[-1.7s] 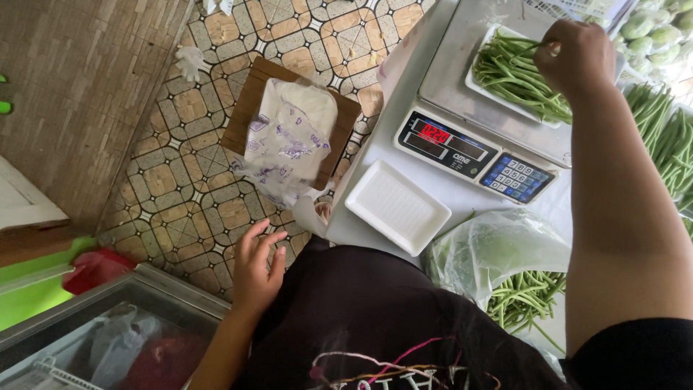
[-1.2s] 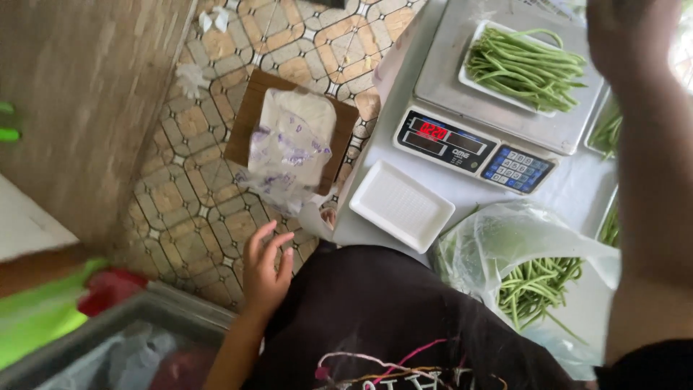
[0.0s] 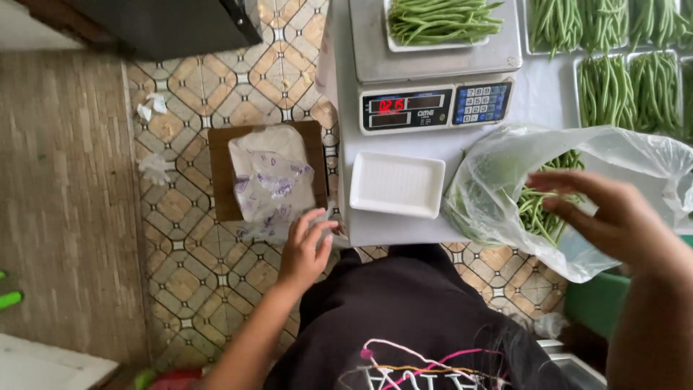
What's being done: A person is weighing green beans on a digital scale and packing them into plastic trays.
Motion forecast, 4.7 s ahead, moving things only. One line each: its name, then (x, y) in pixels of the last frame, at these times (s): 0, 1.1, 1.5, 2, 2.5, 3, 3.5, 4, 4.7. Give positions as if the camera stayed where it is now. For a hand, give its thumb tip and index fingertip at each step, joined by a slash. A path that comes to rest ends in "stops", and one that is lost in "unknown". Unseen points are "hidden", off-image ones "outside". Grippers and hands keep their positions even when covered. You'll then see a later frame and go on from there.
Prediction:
left hand: (329, 236)/(333, 225) (358, 254)/(353, 243) (362, 237)/(361, 226) (359, 254)/(356, 240) stops
right hand: (549, 209)/(533, 183) outside outside outside outside outside outside outside outside

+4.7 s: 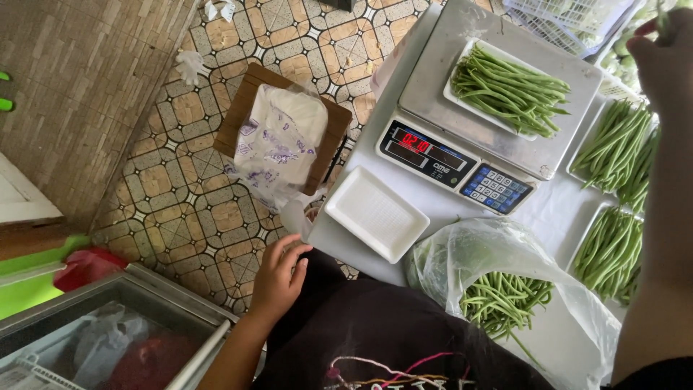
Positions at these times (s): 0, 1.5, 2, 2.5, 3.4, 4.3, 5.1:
single green bean: (662, 19) (531, 385) (508, 337) hidden hidden hidden hidden
left hand: (304, 261)/(309, 247) (536, 126)/(547, 78) (526, 129)/(549, 85) unknown
right hand: (632, 41)/(645, 31) outside (506, 348)/(503, 341) (501, 317)/(499, 306) (486, 339)/(485, 288) (536, 105)/(528, 98) (499, 114)/(507, 122)

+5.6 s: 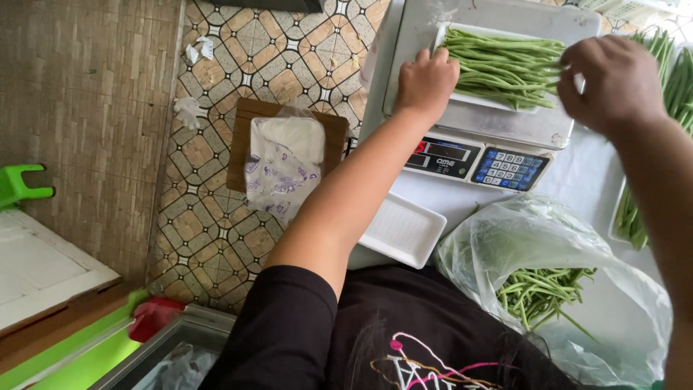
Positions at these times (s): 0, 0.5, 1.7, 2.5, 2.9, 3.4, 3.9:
white tray filled with green beans: (498, 67) (498, 67) (498, 67) (498, 67) (498, 67) (482, 73) (468, 70)
single green bean: (557, 68) (643, 306) hidden hidden hidden hidden hidden
left hand: (442, 75)/(438, 84) (370, 94)/(365, 87) (279, 235)/(282, 231) (281, 242)/(284, 238) (294, 239)/(287, 222) (422, 97)/(410, 86) (408, 86)/(404, 82)
right hand: (568, 67)/(566, 65) (638, 320)/(633, 317) (563, 377)/(552, 336) (556, 336)/(532, 301) (566, 35)/(575, 23) (485, 78)/outside (491, 122)/(482, 26)

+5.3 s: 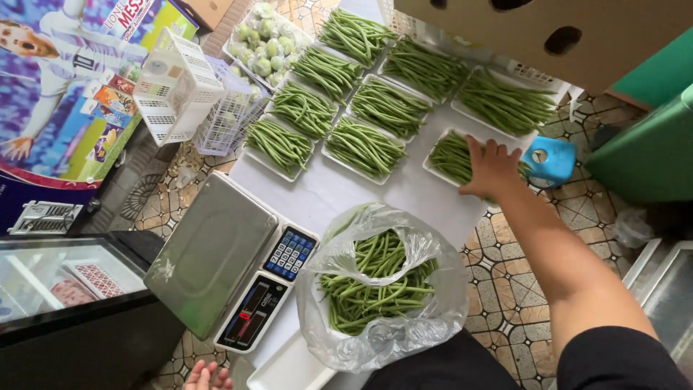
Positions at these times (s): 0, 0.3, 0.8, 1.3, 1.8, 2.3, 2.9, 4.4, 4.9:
empty white foam tray: (290, 368) (290, 368) (290, 368) (290, 368) (301, 368) (257, 372) (213, 243) (155, 329) (155, 329)
bunch of green beans: hidden hidden hidden hidden hidden hidden hidden (370, 325) (371, 350)
left hand: (206, 368)/(205, 358) (226, 386)/(222, 378) (239, 383)/(237, 375) (253, 359)/(253, 350) outside outside (189, 268)/(181, 275) (316, 372)/(318, 366) (331, 368)/(347, 320)
right hand: (457, 191)/(470, 132) (453, 180)/(468, 120) (453, 181)/(457, 120) (442, 162)/(455, 127) (436, 312)/(416, 286) (419, 324)/(398, 295) (479, 361)/(462, 329) (385, 307)/(384, 304) (424, 357)/(441, 340)

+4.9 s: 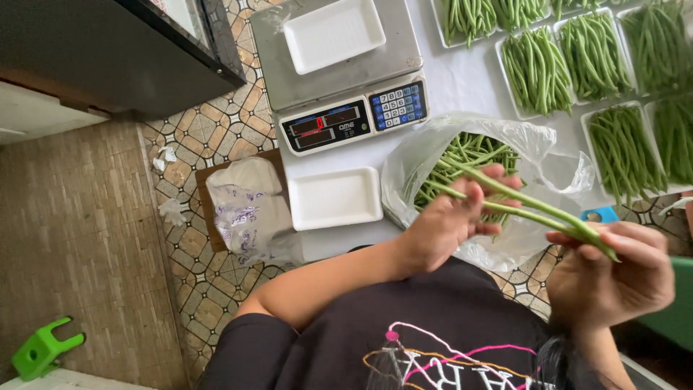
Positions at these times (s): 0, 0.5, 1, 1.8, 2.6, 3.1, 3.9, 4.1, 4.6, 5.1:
bunch of green beans: (520, 207) (384, 157) (408, 186) (454, 181) (373, 189) (432, 187) (381, 191) (407, 216) (417, 200) (434, 173)
left hand: (481, 193)/(502, 173) (379, 135)/(386, 121) (407, 164)/(418, 159) (460, 195)/(466, 166) (368, 145)/(387, 161) (435, 154)/(450, 166) (395, 138)/(416, 146) (445, 170)/(444, 165) (434, 152)/(447, 164) (432, 130)/(451, 123)
right hand: (588, 241)/(603, 242) (517, 218)/(514, 206) (456, 176)/(454, 172) (467, 176)/(465, 159) (447, 196)/(450, 190) (489, 190)/(502, 171) (459, 190)/(459, 187) (458, 176)/(455, 167) (475, 180)/(476, 173) (436, 146)/(448, 147)

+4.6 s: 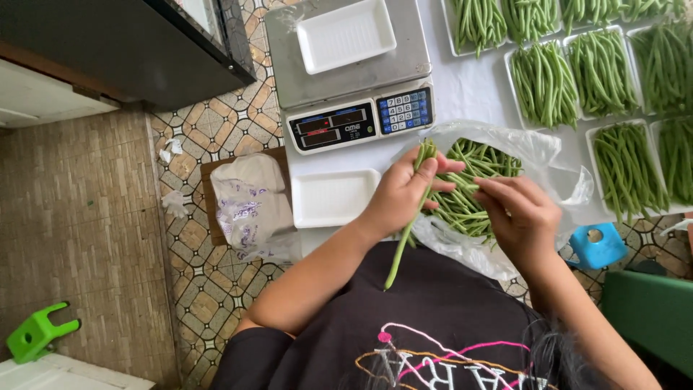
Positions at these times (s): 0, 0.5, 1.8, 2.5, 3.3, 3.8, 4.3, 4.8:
bunch of green beans: (416, 204) (433, 177) (418, 193) (399, 190) (440, 196) (443, 201) (430, 194) (423, 196)
left hand: (435, 158)/(447, 170) (433, 135)/(452, 130) (427, 150)/(442, 153) (403, 145)/(421, 149) (457, 157)/(470, 164) (459, 162)/(474, 166) (442, 145)/(455, 150) (419, 136)/(441, 129)
right hand: (475, 188)/(475, 181) (436, 151)/(448, 152) (480, 195)/(490, 193) (437, 198)/(444, 196) (524, 222)/(527, 213) (595, 187)/(596, 176) (499, 232)/(503, 228) (448, 208)/(440, 207)

